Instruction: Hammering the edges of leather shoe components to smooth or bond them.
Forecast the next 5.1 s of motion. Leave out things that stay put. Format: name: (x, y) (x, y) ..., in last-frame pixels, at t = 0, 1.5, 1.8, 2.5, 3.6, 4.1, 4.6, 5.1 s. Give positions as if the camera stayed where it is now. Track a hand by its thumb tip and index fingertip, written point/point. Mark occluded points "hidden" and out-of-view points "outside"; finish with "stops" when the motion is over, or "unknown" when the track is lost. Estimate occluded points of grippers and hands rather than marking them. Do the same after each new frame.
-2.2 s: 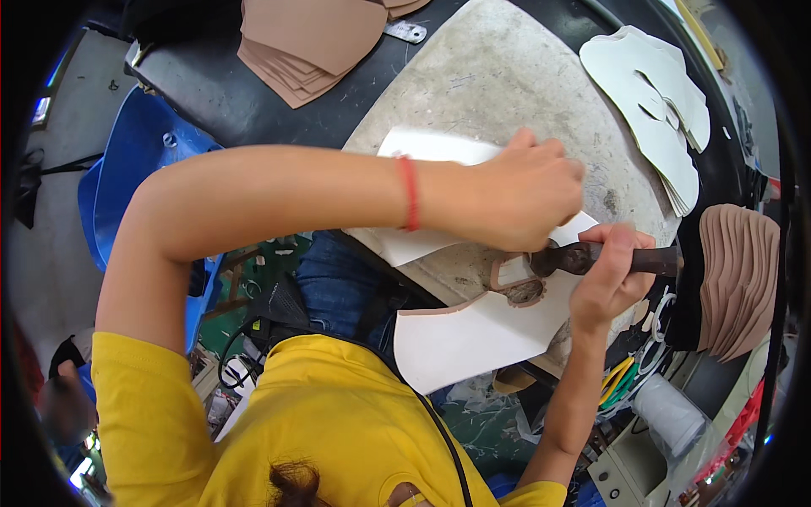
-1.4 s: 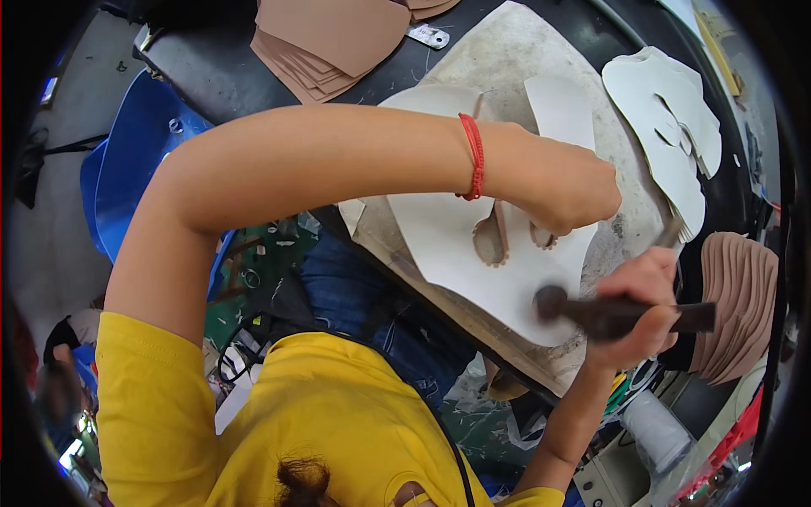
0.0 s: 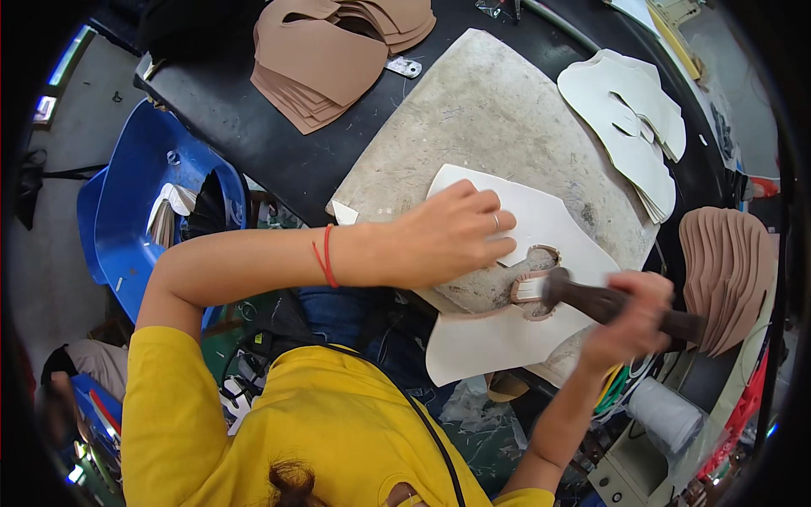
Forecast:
hammer with wooden handle: (618, 308) (551, 294) (654, 308) (631, 329) (628, 335) (615, 347) (596, 316) (584, 307)
tan and white leather shoe upper: (526, 273) (514, 265) (519, 272) (339, 34) stops
tan and white leather shoe upper: (625, 120) (625, 120) (625, 120) (625, 120) (606, 224) (462, 248) (460, 242) (459, 241)
left hand: (482, 267)/(502, 249) (435, 228)/(454, 221) (476, 222)/(492, 197) outside (525, 187)/(557, 206) (518, 291)/(538, 291) (511, 277)/(513, 279) (505, 247)/(504, 241)
right hand: (635, 297)/(613, 284) (508, 249)/(514, 254) (678, 297)/(650, 294) (655, 326)/(633, 321) (642, 321)/(627, 313) (635, 338)/(611, 330) (585, 300)/(568, 308) (569, 286)/(566, 300)

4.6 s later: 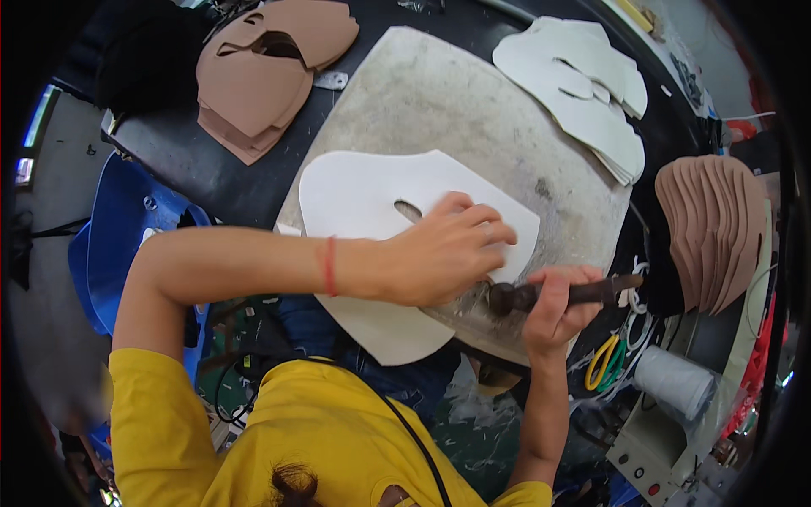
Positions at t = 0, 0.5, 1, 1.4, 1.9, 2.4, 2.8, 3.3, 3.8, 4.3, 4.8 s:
hammer with wooden handle: (565, 294) (545, 287) (526, 245) (563, 269) (543, 244) (546, 241) (541, 298) (542, 245) (517, 240) (514, 255) (506, 190)
tan and white leather shoe upper: (412, 241) (409, 240) (403, 239) (412, 241) (408, 239) (402, 246) (412, 241) (409, 244) (409, 240) (410, 243) (417, 259)
left hand: (469, 268)/(472, 269) (455, 238)/(453, 232) (429, 220)/(456, 214) (425, 203)/(450, 207) (420, 227)/(439, 214) (432, 274)/(444, 253) (438, 235)/(444, 228) (425, 207)/(437, 208) (416, 213)/(426, 208) (435, 215)/(437, 209) (425, 211)/(448, 202)
right hand: (549, 279)/(535, 290) (524, 267)/(525, 283) (494, 236)/(496, 244) (535, 241)/(532, 250) (532, 217)/(520, 230) (534, 212)/(523, 225) (515, 257)/(512, 279) (513, 222)/(512, 234) (483, 212)/(484, 232) (478, 218)/(483, 243) (447, 186)/(462, 210)

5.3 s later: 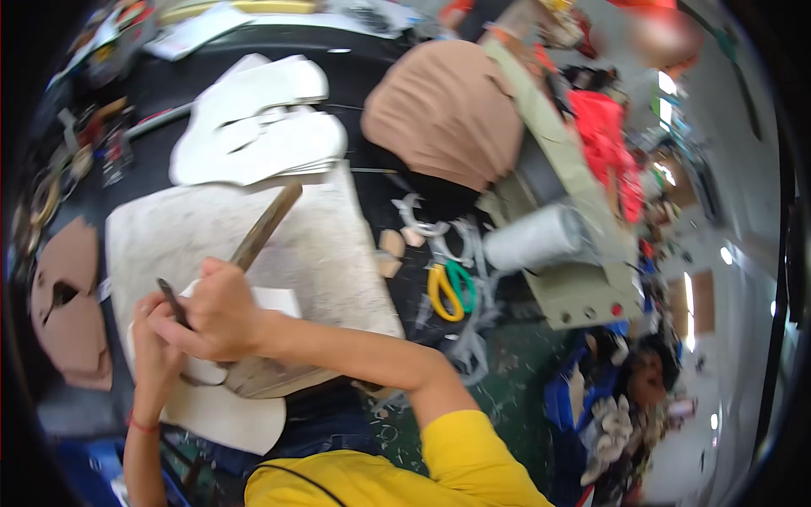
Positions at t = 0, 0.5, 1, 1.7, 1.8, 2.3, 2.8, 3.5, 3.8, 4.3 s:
hammer with wooden handle: (226, 276) (308, 322) (310, 324) (299, 284) (329, 297) (371, 316) (370, 315) (364, 310) (358, 316) (362, 309)
tan and white leather shoe upper: (218, 368) (244, 385) (237, 372) (247, 380) (241, 358) (254, 348) (259, 345) (248, 333) (246, 345) (249, 349)
left hand: (180, 324)/(175, 307) (263, 361)/(272, 320) (255, 370)/(257, 344) (235, 344)/(242, 338) (240, 335)/(248, 331) (268, 346)/(272, 342) (274, 339)/(278, 335) (251, 336)/(256, 332) (253, 349)/(259, 343) (259, 351)/(265, 344)
right hand: (167, 324)/(193, 321) (273, 339)/(286, 339) (270, 339)/(287, 340) (228, 333)/(258, 329) (250, 341)/(281, 336) (320, 325)/(323, 327) (325, 317)/(332, 309) (303, 332)/(316, 321) (296, 341)/(310, 330) (303, 327)/(314, 326)

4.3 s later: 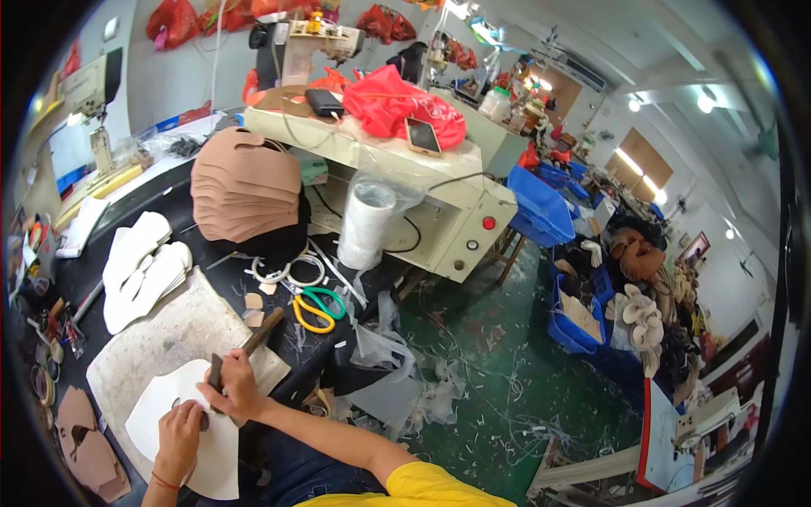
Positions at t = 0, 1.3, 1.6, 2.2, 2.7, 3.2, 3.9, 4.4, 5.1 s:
hammer with wooden handle: (237, 357) (201, 371) (203, 374) (189, 389) (184, 399) (179, 393) (183, 392) (218, 364) (188, 380)
tan and white leather shoe upper: (190, 421) (190, 419) (190, 421) (190, 429) (189, 426) (187, 428) (188, 430) (200, 398) (196, 416)
left hand: (198, 420)/(198, 413) (208, 414)/(203, 406) (206, 425)/(196, 409) (203, 434)/(198, 424) (202, 436)/(199, 428) (194, 429)/(195, 425) (182, 437)/(177, 428) (214, 427)/(207, 419) (207, 428)/(206, 426)
right hand: (203, 385)/(212, 383) (193, 386)/(209, 390) (189, 380)/(199, 385) (180, 403)/(191, 406) (169, 410)/(186, 412) (171, 407)/(187, 410) (156, 429)/(175, 425) (201, 385)/(207, 389) (179, 408)/(193, 409)

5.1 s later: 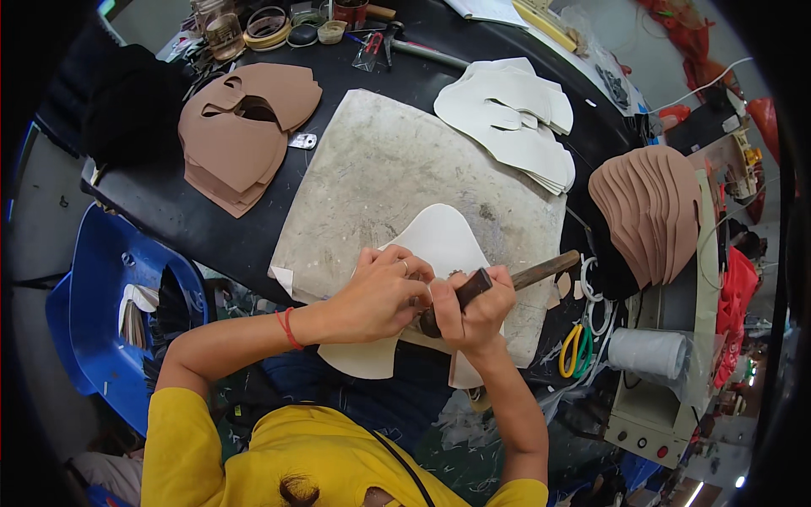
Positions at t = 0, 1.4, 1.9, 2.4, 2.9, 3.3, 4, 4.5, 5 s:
hammer with wooden handle: (488, 286) (488, 278) (499, 261) (507, 289) (517, 301) (508, 312) (509, 296) (496, 255) (492, 248)
tan and white leather shoe upper: (422, 289) (409, 294) (421, 298) (417, 309) (435, 311) (414, 310) (399, 289) (401, 280) (398, 279)
left hand: (416, 310)/(419, 307) (400, 262)/(410, 253) (419, 264)/(425, 248) (415, 282)/(428, 273) (436, 294)/(447, 281) (434, 281)/(439, 276) (442, 273)/(448, 271) (426, 260)/(427, 250) (420, 249)/(428, 238)
right hand: (438, 284)/(446, 301) (432, 255)/(434, 268) (443, 232)/(443, 250) (456, 275)/(456, 288) (469, 279)/(476, 295) (487, 296)/(481, 315) (478, 268)/(478, 282) (460, 247)/(469, 262) (456, 234)/(462, 246)

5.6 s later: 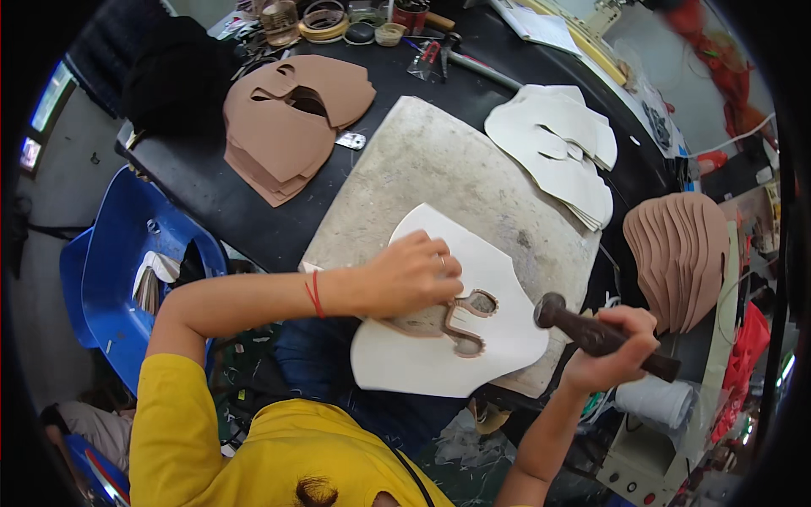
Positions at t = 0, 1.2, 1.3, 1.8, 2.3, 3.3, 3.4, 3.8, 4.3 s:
hammer with wooden handle: (604, 340) (510, 298) (505, 292) (510, 315) (522, 291) (583, 344) (570, 342) (587, 340) (584, 332)
tan and white leather shoe upper: (452, 308) (466, 322) (463, 317) (455, 320) (459, 318) (329, 97) stops
tan and white leather shoe upper: (553, 144) (553, 144) (553, 144) (553, 144) (553, 144) (553, 144) (553, 144) (593, 121) (465, 286)
left hand: (440, 297)/(456, 290) (436, 294)/(442, 282) (421, 288)/(421, 273) (405, 285)/(414, 271) (427, 291)/(443, 268) (467, 115)/(476, 90) (496, 168)/(515, 137) (542, 102)/(554, 103) (444, 277)/(468, 270)
right hand: (631, 333)/(596, 318) (484, 283)/(486, 297) (481, 278)/(484, 290) (485, 283)/(478, 294) (487, 271)/(497, 281) (594, 335)/(582, 332) (571, 325)/(568, 328) (577, 302)/(569, 309) (575, 294)/(571, 304)

